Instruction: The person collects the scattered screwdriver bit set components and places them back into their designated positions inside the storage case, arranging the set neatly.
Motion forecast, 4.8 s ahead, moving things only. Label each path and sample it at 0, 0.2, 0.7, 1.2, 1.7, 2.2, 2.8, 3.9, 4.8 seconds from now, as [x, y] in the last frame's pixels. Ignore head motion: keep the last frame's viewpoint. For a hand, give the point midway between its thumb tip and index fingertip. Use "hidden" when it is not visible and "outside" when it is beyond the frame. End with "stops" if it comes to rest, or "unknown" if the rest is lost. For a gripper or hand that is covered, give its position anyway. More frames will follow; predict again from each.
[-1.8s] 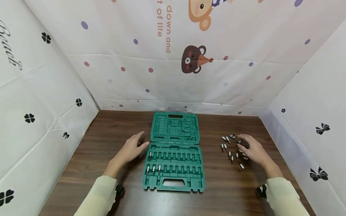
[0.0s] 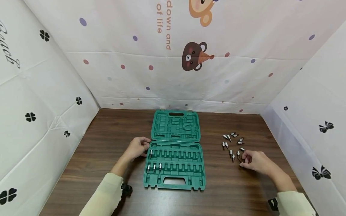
silver screwdriver bit socket: [241, 161] [241, 161] [241, 161] [237, 155] [227, 150] [213, 150] [195, 152] [177, 161] [166, 166]
right hand: [244, 165] [245, 165] [244, 165] [239, 158] [227, 154] [213, 153] [196, 155] [177, 164] [167, 167]

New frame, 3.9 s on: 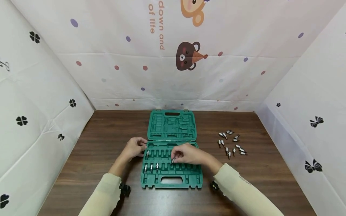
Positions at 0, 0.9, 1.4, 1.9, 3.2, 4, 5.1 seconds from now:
silver screwdriver bit socket: [173, 160] [163, 165] stops
right hand: [174, 163] [164, 167] [162, 168] [161, 167] [162, 165] [168, 161] [200, 147]

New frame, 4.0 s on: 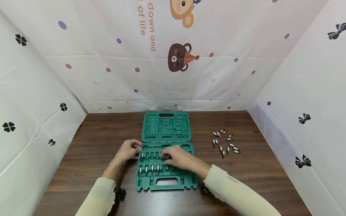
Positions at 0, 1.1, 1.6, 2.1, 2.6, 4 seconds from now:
right hand: [162, 162] [194, 147] [207, 141] [222, 139] [232, 142] [238, 153]

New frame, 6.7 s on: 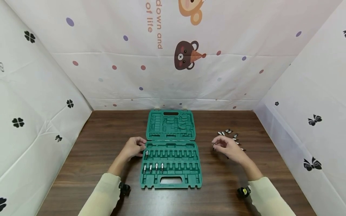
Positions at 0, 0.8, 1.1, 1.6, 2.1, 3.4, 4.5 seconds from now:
silver screwdriver bit socket: [214, 146] [196, 146] [191, 148] [182, 153] [174, 159] [167, 165] [168, 167]
right hand: [215, 146] [198, 147] [192, 150] [182, 154] [175, 161] [166, 166] [166, 165]

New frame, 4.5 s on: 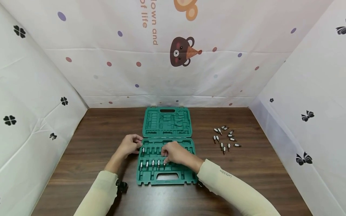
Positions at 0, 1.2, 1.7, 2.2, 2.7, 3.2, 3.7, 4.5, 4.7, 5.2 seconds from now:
right hand: [163, 162] [169, 159] [189, 147] [211, 138] [231, 138] [236, 142] [238, 146] [238, 147] [238, 147] [234, 145]

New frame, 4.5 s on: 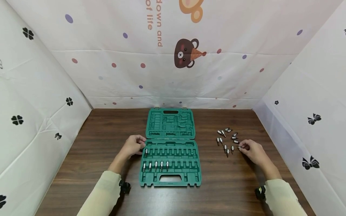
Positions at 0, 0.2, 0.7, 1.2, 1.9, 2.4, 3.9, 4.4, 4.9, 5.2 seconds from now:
silver screwdriver bit socket: [240, 148] [240, 148] [236, 145] [227, 144] [214, 144] [201, 147] [173, 163] stops
right hand: [242, 150] [243, 150] [238, 147] [229, 145] [214, 145] [201, 148] [173, 165] stops

